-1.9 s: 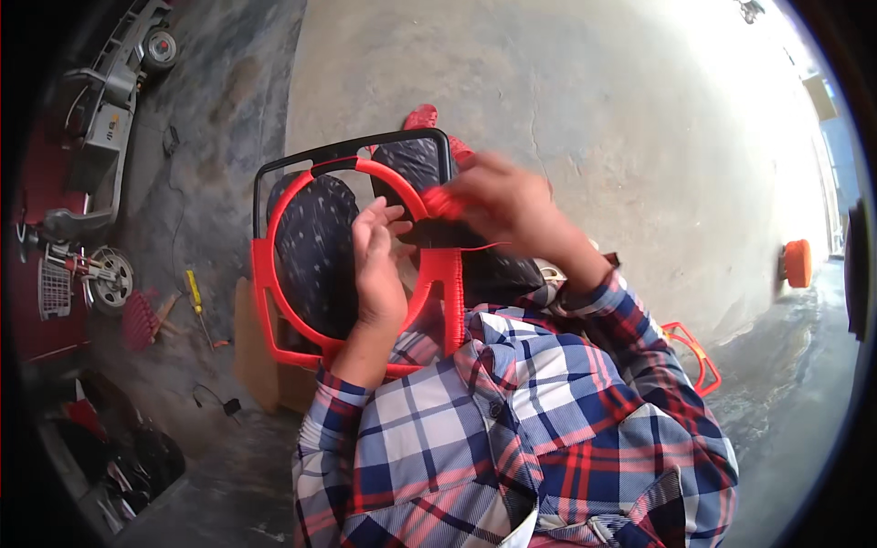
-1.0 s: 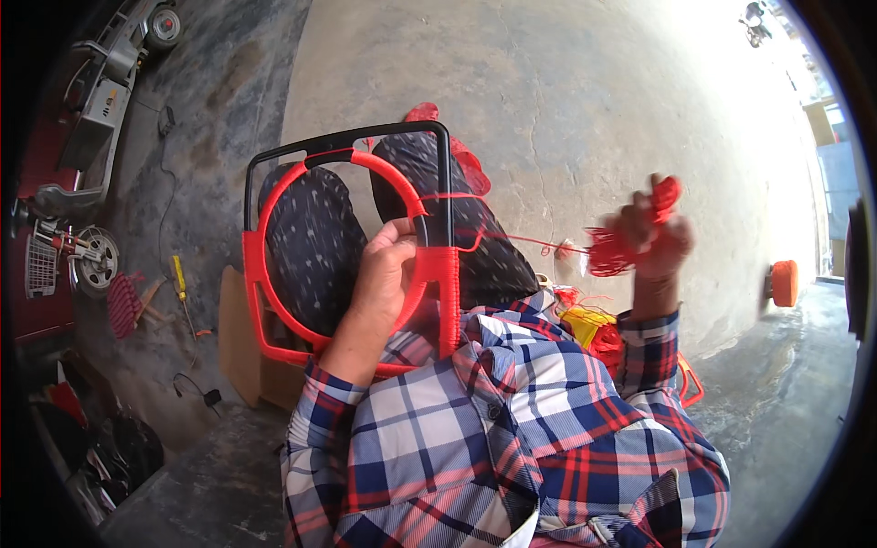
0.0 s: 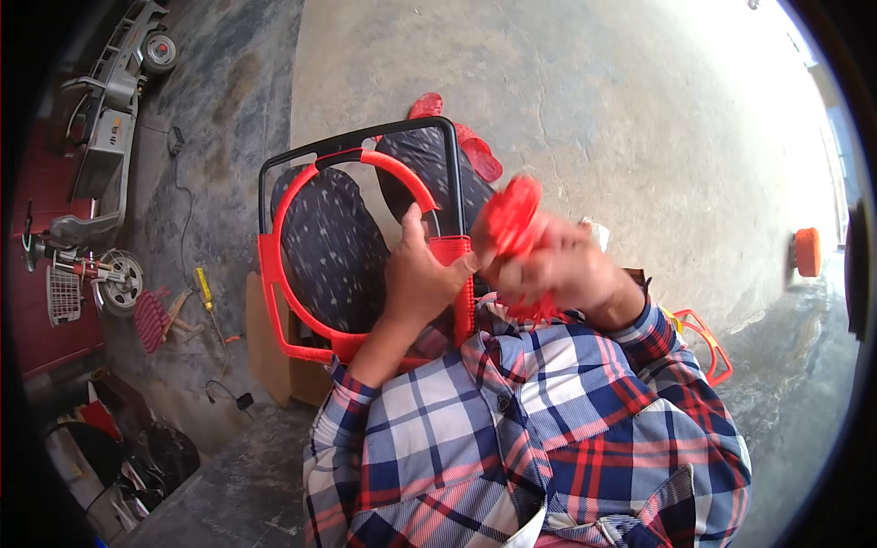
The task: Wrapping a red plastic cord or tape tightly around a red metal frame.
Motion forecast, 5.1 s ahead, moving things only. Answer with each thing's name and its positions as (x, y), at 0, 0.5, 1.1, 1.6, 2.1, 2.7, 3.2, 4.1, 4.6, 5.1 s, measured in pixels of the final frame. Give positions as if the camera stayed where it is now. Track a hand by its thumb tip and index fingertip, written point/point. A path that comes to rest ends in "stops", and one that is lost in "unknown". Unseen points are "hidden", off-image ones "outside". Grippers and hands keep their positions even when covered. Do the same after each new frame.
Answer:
bundle of red plastic cord: (518, 244) (444, 222) (522, 197) (511, 227) (541, 232) (433, 178) (524, 204) (560, 215) (624, 190) (450, 235)
left hand: (470, 241)/(429, 208) (415, 219)/(440, 221) (395, 229)/(412, 235) (419, 230)/(444, 208) (422, 239)/(453, 220) (417, 238)/(412, 211) (428, 237)/(435, 217) (440, 239)/(429, 233) (410, 216)/(422, 212) (390, 219)/(403, 225)
right hand: (516, 282)/(495, 267) (468, 236)/(452, 212) (573, 171)/(545, 133) (494, 227)/(500, 231) (523, 235)/(525, 239) (466, 207)/(472, 181) (579, 197)/(562, 197) (543, 204)/(539, 184) (638, 200)/(615, 179) (465, 209)/(472, 132)

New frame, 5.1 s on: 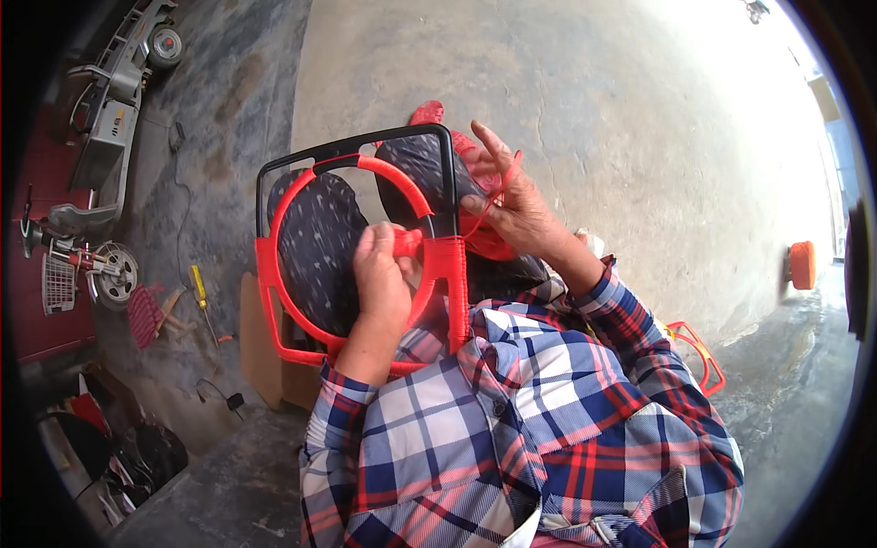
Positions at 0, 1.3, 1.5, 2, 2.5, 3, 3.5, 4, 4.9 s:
bundle of red plastic cord: (445, 241) (540, 232) (587, 226) (548, 206) (408, 186) (593, 210) (504, 236) (511, 342) (460, 228)
left hand: (386, 223)/(399, 229) (411, 235)/(433, 218) (412, 238)/(434, 222) (417, 239)/(440, 215) (415, 240)/(411, 211) (420, 240)/(428, 214) (436, 242)/(435, 228) (451, 235)/(421, 207) (392, 232)/(404, 223)
right hand: (461, 215)/(469, 139) (520, 220)/(522, 225) (566, 212)/(572, 219) (529, 204)/(534, 193) (467, 216)/(465, 182) (627, 202)/(616, 190) (490, 224)/(484, 210) (532, 340)/(502, 328) (470, 237)/(454, 204)

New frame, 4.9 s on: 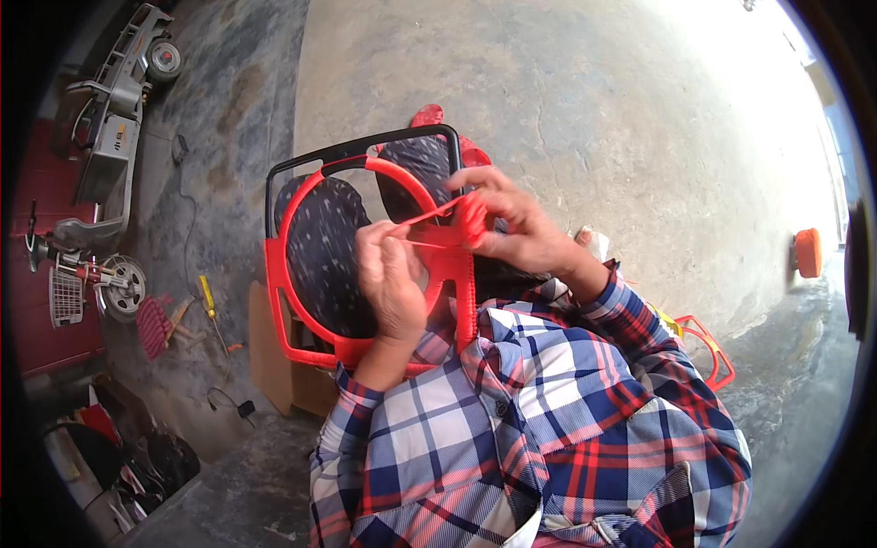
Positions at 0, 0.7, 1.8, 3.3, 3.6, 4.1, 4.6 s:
bundle of red plastic cord: (462, 230) (499, 232) (488, 242) (408, 224) (570, 224) (501, 238) (677, 166)
left hand: (395, 237)/(407, 228) (420, 239)/(440, 222) (428, 249)/(433, 249) (434, 249)/(439, 222) (429, 242)/(436, 226) (438, 246)/(438, 234) (417, 233)/(434, 222)
right hand: (472, 239)/(454, 207) (476, 230)/(493, 242) (458, 254)/(468, 256) (467, 249)/(469, 225) (630, 201)/(610, 185) (477, 235)/(478, 233) (696, 140)/(696, 150)

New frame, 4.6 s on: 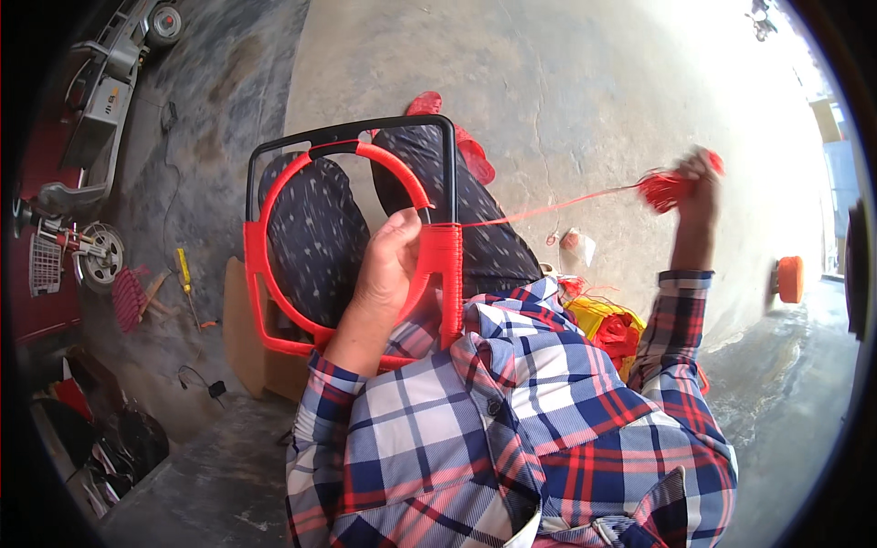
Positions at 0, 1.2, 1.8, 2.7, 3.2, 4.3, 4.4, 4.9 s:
bundle of red plastic cord: (677, 181) (463, 196) (616, 202) (528, 191) (392, 172) (523, 210) (530, 218) (590, 214)
left hand: (411, 217)/(430, 207) (381, 209)/(390, 210) (400, 204)/(426, 188) (407, 218)/(428, 199) (413, 225)/(412, 205) (429, 224)/(423, 221) (426, 221)/(420, 218) (406, 206)/(421, 202)
right hand: (699, 158)/(698, 168) (498, 183)/(497, 179) (617, 163)/(600, 158) (510, 184)/(515, 167) (470, 204)/(476, 175) (505, 209)/(491, 184) (528, 206)/(506, 181) (600, 204)/(581, 179)

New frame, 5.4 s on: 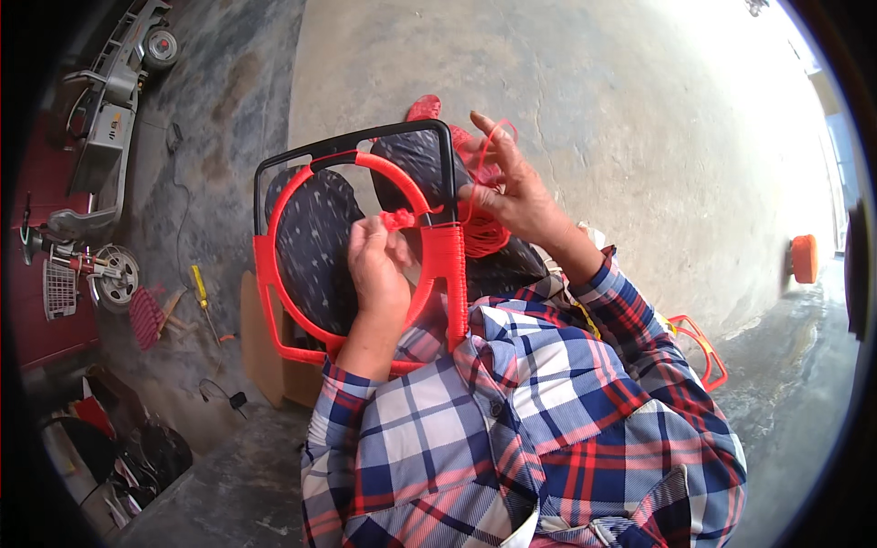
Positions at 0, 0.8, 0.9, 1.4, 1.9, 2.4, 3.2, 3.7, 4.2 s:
bundle of red plastic cord: (445, 227) (644, 163) (603, 168) (552, 224) (611, 237) (478, 152) (504, 188) (542, 207) (478, 238)
left hand: (384, 219)/(392, 220) (391, 208)/(414, 193) (400, 215)/(424, 196) (398, 234)/(425, 200) (408, 227)/(430, 205) (395, 217)/(407, 196) (423, 230)/(429, 212) (428, 226)/(430, 217) (459, 234)/(419, 194)
right hand: (459, 205)/(462, 134) (656, 124)/(640, 120) (609, 140)/(596, 139) (535, 211)/(535, 222) (600, 217)/(605, 227) (496, 175)/(493, 158) (553, 183)/(547, 170) (530, 191)/(522, 175) (483, 269)/(467, 262)

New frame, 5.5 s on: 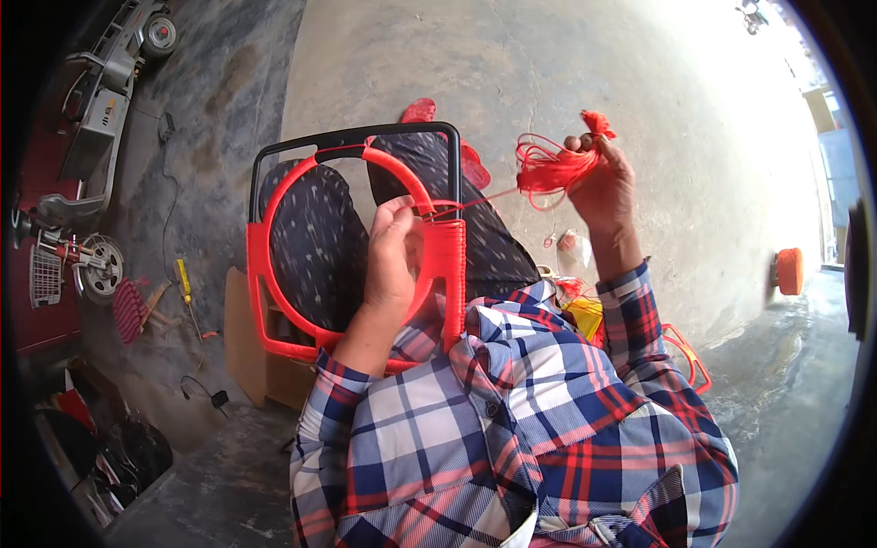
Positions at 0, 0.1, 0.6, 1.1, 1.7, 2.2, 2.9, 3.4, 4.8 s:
bundle of red plastic cord: (562, 163) (559, 167) (492, 225) (493, 214) (604, 218) (414, 207) (413, 201) (563, 195) (529, 249)
left hand: (404, 215)/(414, 200) (406, 220)/(422, 198) (409, 228)/(433, 204) (383, 228)/(400, 209) (397, 233)/(417, 215) (375, 217)/(385, 194) (409, 230)/(415, 197) (413, 227)/(420, 202) (387, 204)/(421, 204)
right hand: (602, 140)/(585, 133) (602, 135)/(590, 138) (485, 207)/(483, 214) (480, 238)/(494, 248) (621, 198)/(616, 196) (447, 211)/(438, 184) (471, 230)/(472, 214) (648, 195)/(624, 190) (552, 246)/(533, 229)

